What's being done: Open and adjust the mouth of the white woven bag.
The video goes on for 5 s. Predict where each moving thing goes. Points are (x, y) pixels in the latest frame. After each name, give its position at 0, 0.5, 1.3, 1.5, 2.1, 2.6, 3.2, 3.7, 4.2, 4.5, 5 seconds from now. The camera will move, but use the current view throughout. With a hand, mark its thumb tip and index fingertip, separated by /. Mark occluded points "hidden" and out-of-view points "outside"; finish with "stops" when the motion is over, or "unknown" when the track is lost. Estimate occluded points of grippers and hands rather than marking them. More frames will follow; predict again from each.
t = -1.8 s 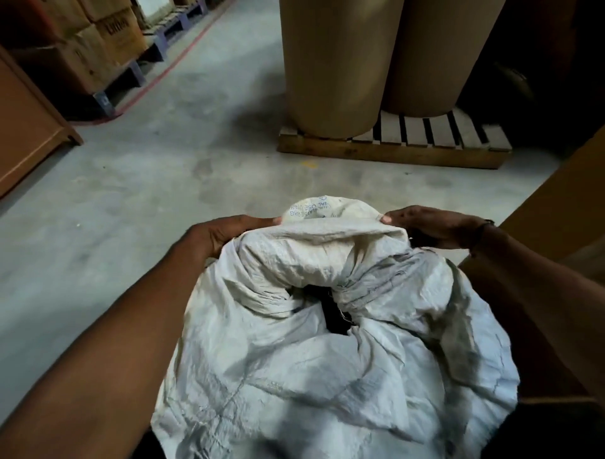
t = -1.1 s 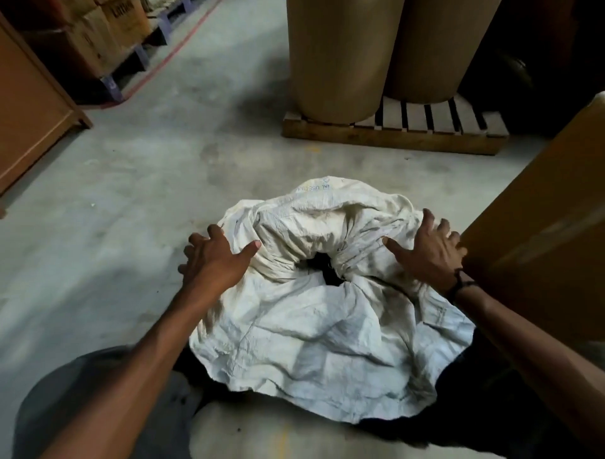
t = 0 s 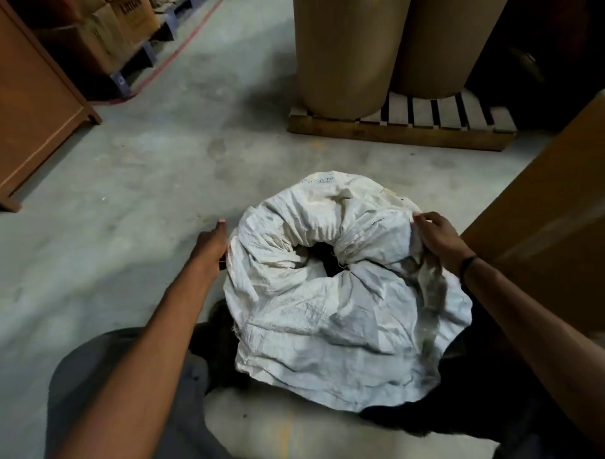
white woven bag: (344, 292) (341, 296) (335, 268) (333, 279) (338, 291) (334, 280) (337, 284) (338, 286) (341, 289) stops
left hand: (224, 220)/(229, 236) (263, 281)/(218, 309) (233, 275)/(249, 258) (213, 275)/(211, 286) (283, 321)/(291, 348) (266, 301)/(287, 306) (283, 295)/(292, 297) (278, 299)/(284, 292) (243, 283)/(292, 282) (231, 289)/(276, 284) (239, 300)/(270, 302)
right hand: (413, 213)/(412, 227) (376, 276)/(430, 252) (432, 210)/(413, 214) (410, 221)/(427, 218) (374, 280)/(439, 279) (379, 278)/(425, 296) (393, 292)/(441, 261) (401, 294)/(399, 256) (400, 319)/(379, 292) (400, 291)/(392, 270) (395, 269)/(401, 254)

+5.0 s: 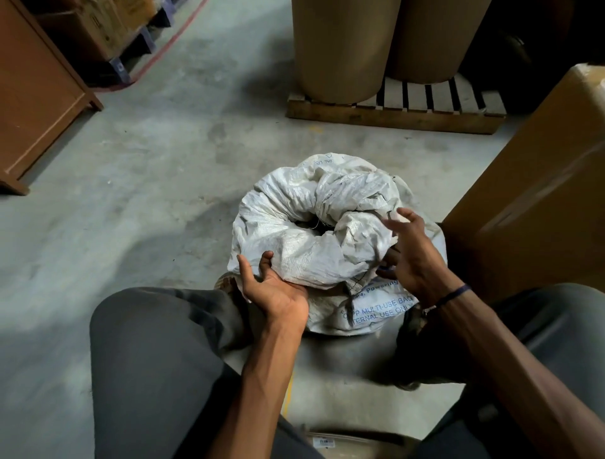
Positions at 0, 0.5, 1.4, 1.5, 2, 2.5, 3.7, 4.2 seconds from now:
left hand: (249, 251)/(276, 251) (276, 239)/(303, 250) (257, 248)/(284, 236) (262, 247)/(290, 237) (282, 244)/(313, 250) (268, 233)/(308, 243) (295, 254)/(316, 273) (279, 216)/(309, 221)
right hand: (384, 224)/(390, 213) (381, 255)/(389, 229) (371, 230)/(388, 224) (372, 224)/(394, 215) (373, 211)/(380, 231) (384, 219)/(371, 224) (423, 217)/(392, 215) (424, 216)/(390, 216)

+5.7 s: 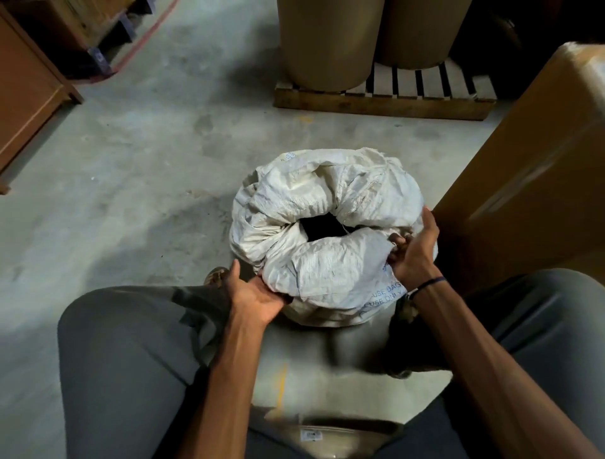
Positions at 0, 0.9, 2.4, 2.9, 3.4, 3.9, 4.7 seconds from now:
white woven bag: (333, 237) (330, 239) (330, 237) (332, 227) stops
left hand: (242, 257)/(282, 256) (305, 233)/(297, 224) (328, 249)/(327, 243) (290, 190)/(295, 173) (312, 203)/(309, 149) (301, 184)/(301, 167) (313, 202)/(314, 172)
right hand: (423, 207)/(397, 228) (331, 241)/(327, 247) (387, 157)/(370, 192) (370, 153)/(371, 164) (359, 213)/(356, 165) (356, 175)/(350, 169) (342, 216)/(345, 181)

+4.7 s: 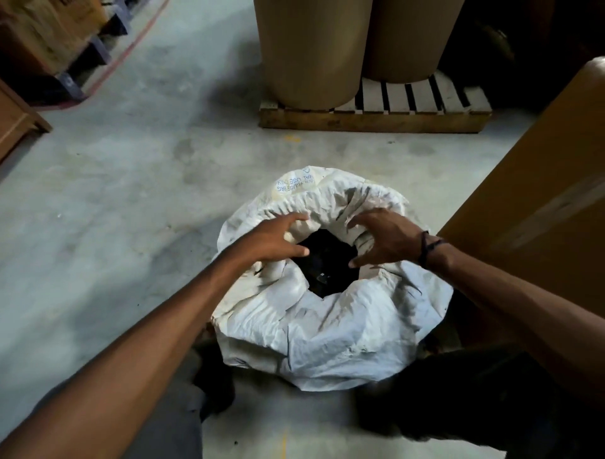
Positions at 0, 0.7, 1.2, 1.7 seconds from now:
white woven bag: (330, 280) (322, 269) (327, 266) (327, 278)
left hand: (309, 255)/(308, 216) (256, 274)/(277, 191) (247, 280)/(270, 190) (355, 321)/(319, 319)
right hand: (347, 272)/(345, 225) (386, 266)/(357, 190) (394, 284)/(349, 190) (340, 217)/(343, 185)

